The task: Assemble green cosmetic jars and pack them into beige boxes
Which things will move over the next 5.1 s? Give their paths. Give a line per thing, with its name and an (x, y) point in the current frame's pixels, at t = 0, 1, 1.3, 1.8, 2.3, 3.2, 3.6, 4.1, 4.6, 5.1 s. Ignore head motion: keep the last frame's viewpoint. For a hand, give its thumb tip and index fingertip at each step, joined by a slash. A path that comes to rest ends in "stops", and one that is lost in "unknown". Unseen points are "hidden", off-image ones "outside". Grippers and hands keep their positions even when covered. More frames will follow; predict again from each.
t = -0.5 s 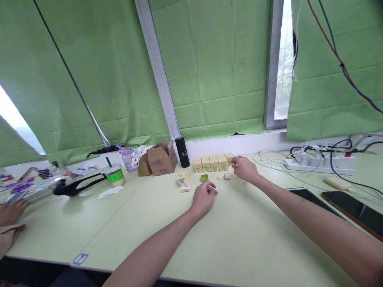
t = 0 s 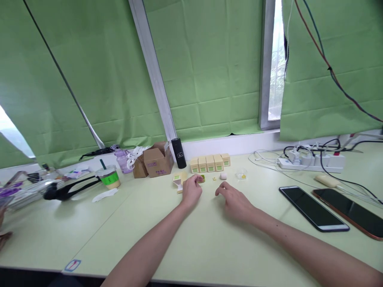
green jar shell: (201, 179) (208, 178) (218, 185) stops
left hand: (197, 185)/(203, 180) (205, 185)/(207, 173) (215, 192)/(218, 178) (213, 194)/(214, 182) (212, 193)/(214, 182) (213, 189)/(214, 182) (213, 188)/(213, 182) (212, 185)/(212, 183) (209, 185)/(211, 184) (211, 191)/(213, 179)
right hand: (232, 202)/(217, 196) (226, 200)/(218, 195) (226, 195)/(222, 188) (225, 191)/(223, 182) (224, 191)/(223, 181) (225, 191)/(222, 180) (225, 191)/(222, 181) (223, 192)/(220, 180) (223, 191)/(220, 180) (222, 189)/(221, 181)

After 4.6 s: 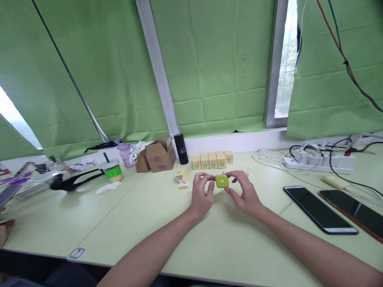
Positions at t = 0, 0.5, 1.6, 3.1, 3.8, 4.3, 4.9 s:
green jar shell: (222, 182) (223, 182) (209, 172) (217, 178) (217, 179) (219, 181) (223, 184)
small gold wire clip: hidden hidden hidden (229, 175) (229, 176) (229, 181) (226, 183)
left hand: (213, 181)/(215, 179) (215, 187)/(217, 175) (210, 178)/(207, 169) (217, 183)/(213, 172) (218, 184)/(214, 173) (220, 187)/(215, 174) (223, 192)/(220, 177)
right hand: (227, 187)/(224, 176) (227, 185)/(225, 177) (229, 187)/(220, 183) (232, 172)/(229, 177) (231, 175)/(230, 174) (228, 182)/(228, 180) (231, 183)/(225, 183)

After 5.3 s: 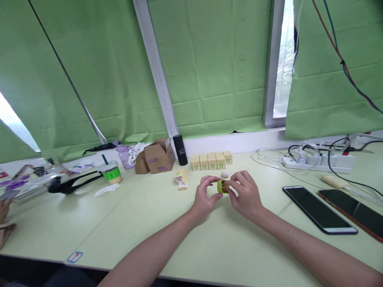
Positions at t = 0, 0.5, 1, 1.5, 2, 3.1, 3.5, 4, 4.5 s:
left hand: (223, 194)/(221, 180) (222, 196)/(222, 181) (220, 193)/(220, 179) (220, 190)/(219, 178) (218, 186)/(219, 188) (218, 186)/(219, 190) stops
right hand: (230, 186)/(224, 186) (228, 186)/(224, 188) (229, 188)/(222, 183) (229, 190)/(222, 177) (230, 191)/(222, 180) stops

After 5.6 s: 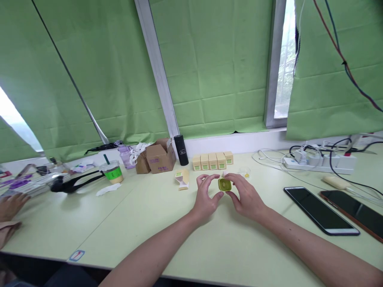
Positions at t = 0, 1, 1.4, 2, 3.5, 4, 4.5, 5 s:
green jar shell: (224, 185) (223, 184) (223, 184) (223, 184) (223, 185) (221, 185) (217, 182) (215, 181)
right hand: (230, 190)/(224, 179) (231, 189)/(221, 185) (230, 189)/(222, 187) (231, 189)/(221, 186) (229, 183)/(228, 184) (230, 184)/(228, 189) (232, 183)/(227, 179) (228, 176)/(225, 172)

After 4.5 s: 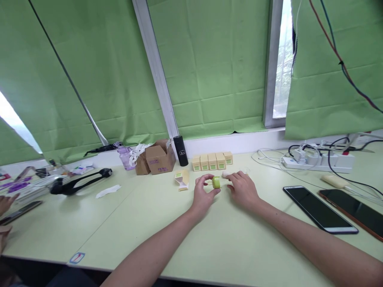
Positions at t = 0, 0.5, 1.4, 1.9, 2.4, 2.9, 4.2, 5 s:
white jar insert: (224, 174) (226, 174) (229, 174) (230, 177) (230, 178) (227, 176) (224, 183) (225, 185)
right hand: (231, 184)/(227, 179) (227, 176)/(224, 172) (232, 170)/(228, 174) (227, 179)/(228, 173) (226, 182)/(226, 174) (227, 178)/(228, 173) (221, 182)/(222, 181) (222, 181)/(219, 176)

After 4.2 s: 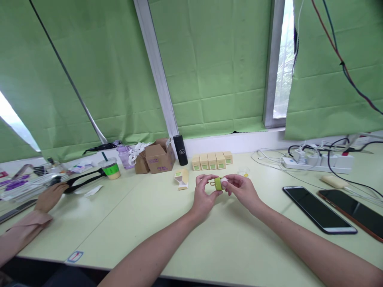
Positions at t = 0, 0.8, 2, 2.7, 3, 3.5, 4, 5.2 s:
left hand: (220, 192)/(218, 178) (222, 193)/(217, 181) (218, 183)/(216, 172) (222, 185)/(221, 177) (222, 184)/(221, 176) (221, 184)/(220, 174) (225, 187)/(222, 175) (225, 188)/(219, 174)
right hand: (222, 182)/(222, 180) (222, 181)/(219, 176) (221, 185)/(223, 182) (223, 190)/(218, 183) (224, 190)/(218, 183) (224, 189)/(217, 182) stops

